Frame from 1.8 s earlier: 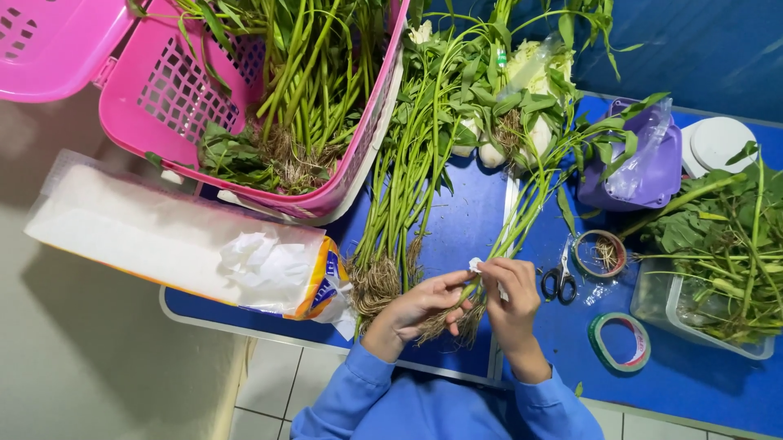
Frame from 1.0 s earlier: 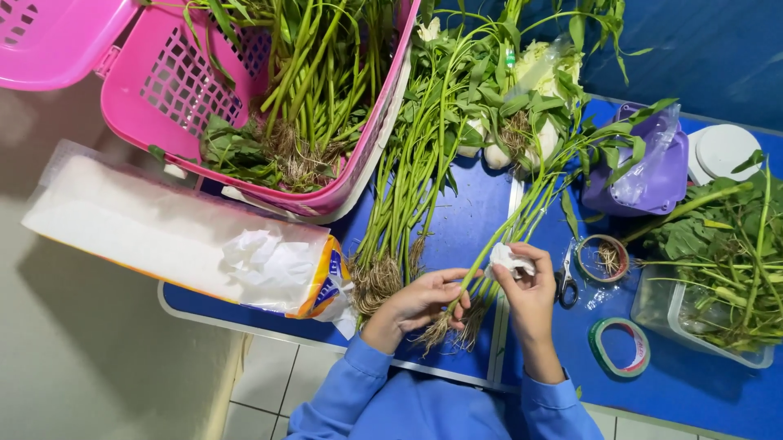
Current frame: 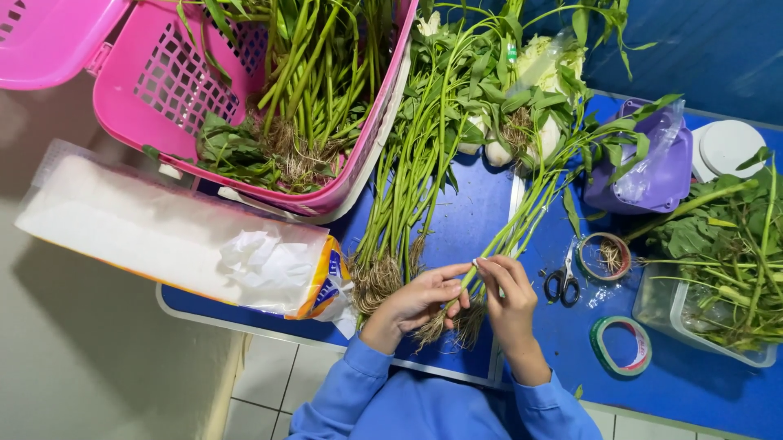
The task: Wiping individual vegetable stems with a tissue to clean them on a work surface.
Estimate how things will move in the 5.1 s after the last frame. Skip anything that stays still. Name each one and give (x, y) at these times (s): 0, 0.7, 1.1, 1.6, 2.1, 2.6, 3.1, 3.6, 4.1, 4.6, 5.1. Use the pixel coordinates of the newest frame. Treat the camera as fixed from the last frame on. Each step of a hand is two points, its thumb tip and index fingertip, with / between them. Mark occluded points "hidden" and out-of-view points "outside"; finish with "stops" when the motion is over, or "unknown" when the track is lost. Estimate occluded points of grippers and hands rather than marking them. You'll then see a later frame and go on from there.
crumpled white tissue: (480, 264) (486, 264) (484, 275) (493, 279) (519, 267) (525, 284) (508, 283) (501, 281) (494, 284) (519, 277) (571, 238)
water spinach stem with roots: (517, 218) (519, 216) (522, 217) (521, 218) (533, 216) (538, 220) (538, 218) (537, 219) (537, 218) (538, 222) (589, 212)
left hand: (463, 291)/(476, 268) (466, 291)/(480, 270) (467, 289)/(480, 269) (466, 290)/(479, 267) (472, 298)/(487, 278) (483, 303)/(497, 278) (474, 306)/(477, 279) (480, 302)/(484, 280) (474, 300)/(480, 277) (464, 328)/(477, 307) (494, 316)/(513, 288)
right hand: (483, 268)/(478, 260) (491, 266)/(480, 262) (485, 278)/(474, 274) (487, 280)/(476, 274) (512, 261)/(501, 256) (514, 278)/(505, 272) (523, 264)/(514, 253) (493, 282)/(484, 274) (488, 286)/(477, 276) (551, 248)/(509, 235) (578, 214)/(609, 186)

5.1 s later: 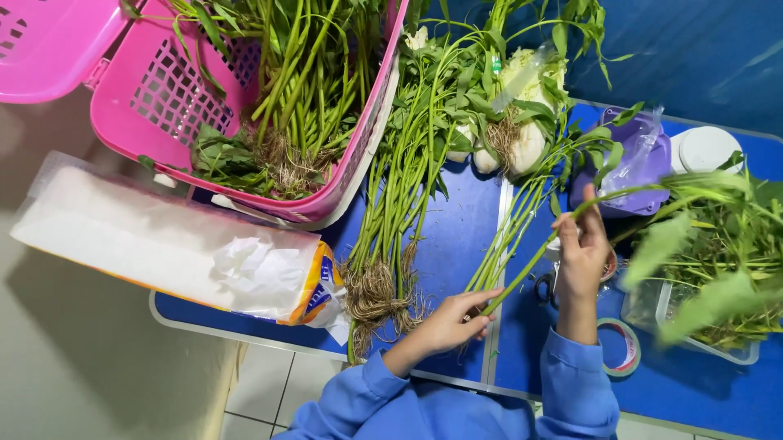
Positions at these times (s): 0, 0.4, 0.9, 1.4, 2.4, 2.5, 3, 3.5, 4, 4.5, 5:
crumpled white tissue: (557, 240) (532, 255) hidden hidden hidden hidden hidden hidden hidden hidden hidden
water spinach stem with roots: (573, 214) (522, 213) (521, 217) hidden hidden hidden hidden hidden hidden hidden hidden
left hand: (484, 317)/(502, 289) (479, 296)/(488, 270) (490, 305)/(497, 283) (480, 303)/(481, 286) (476, 302)/(478, 283) (477, 301)/(478, 283) (477, 302)/(479, 284) (479, 309)/(479, 289) (478, 313)/(480, 294) (403, 237)/(390, 224) (417, 221)/(420, 211)
right hand: (563, 216)/(591, 188) (532, 234)/(539, 214) (508, 280)/(505, 258) (502, 288)/(498, 265) (498, 284)/(495, 264) (496, 286)/(490, 266) (488, 289)/(482, 266) (494, 286)/(487, 272) (483, 282)/(477, 267) (489, 286)/(488, 269) (485, 293)/(482, 273)

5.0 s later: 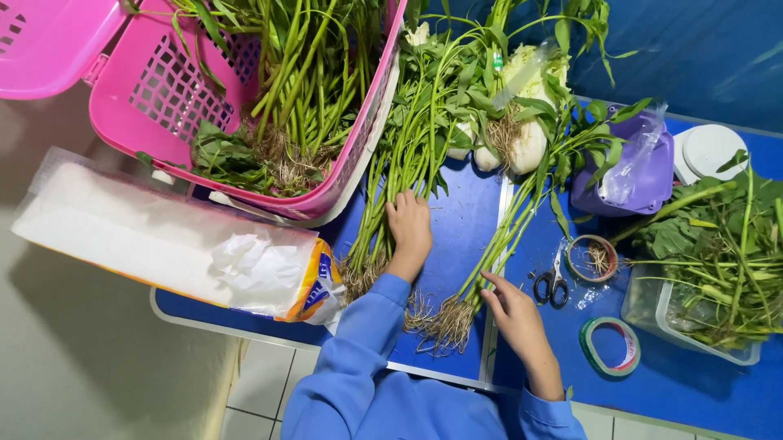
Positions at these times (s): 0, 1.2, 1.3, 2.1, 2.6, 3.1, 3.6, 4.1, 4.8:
crumpled white tissue: hidden (447, 278) (450, 273) (482, 250) (451, 278) (470, 240) (498, 240) (669, 219) (625, 221)
water spinach stem with roots: (427, 189) (461, 196) (463, 196) (466, 197) (454, 196) (477, 196) (513, 220) (623, 247) (569, 201)
left hand: (416, 220)/(419, 209) (455, 297)/(455, 250) (451, 295)/(453, 253) (457, 299)/(461, 260) (435, 273)/(443, 257) (437, 285)/(448, 271) (443, 320)/(460, 306) (487, 298)/(504, 288) (473, 264)/(480, 254)
right hand: (482, 292)/(479, 272) (455, 283)/(445, 277) (456, 275)/(443, 270) (476, 248)/(465, 242) (452, 280)/(445, 270) (470, 234)/(469, 228) (521, 200)/(472, 208) (755, 215)/(734, 171) (636, 216)/(640, 204)

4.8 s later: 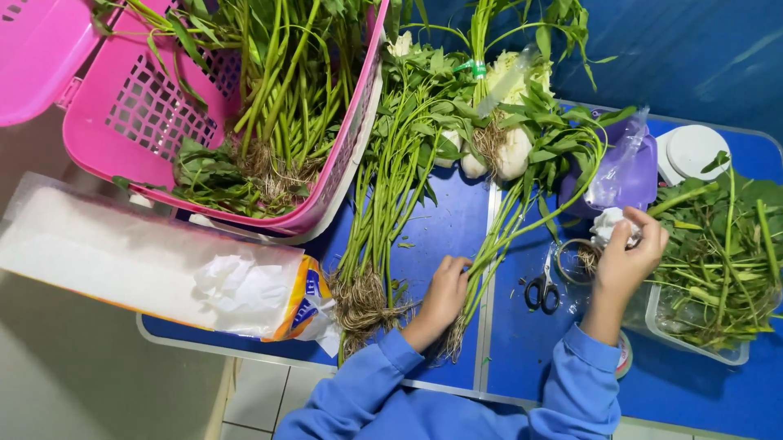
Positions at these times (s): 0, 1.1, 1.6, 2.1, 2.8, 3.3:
crumpled white tissue: (613, 227) (416, 236) stops
water spinach stem with roots: (557, 210) (557, 221) (558, 223) (554, 225) (574, 258) (599, 261)
small bunch of water spinach: (504, 226) (503, 240) (507, 243) (505, 240) (531, 256) (547, 265)
left hand: (464, 275)/(471, 265) (458, 298)/(448, 293) (468, 304)/(466, 296) (469, 297)/(472, 285) (480, 335)/(488, 317) (483, 345)/(494, 320)
right hand: (623, 224)/(626, 212) (493, 280)/(489, 289) (483, 286)/(484, 284) (476, 290)/(484, 277) (578, 233)/(516, 227) (594, 220)/(544, 201)

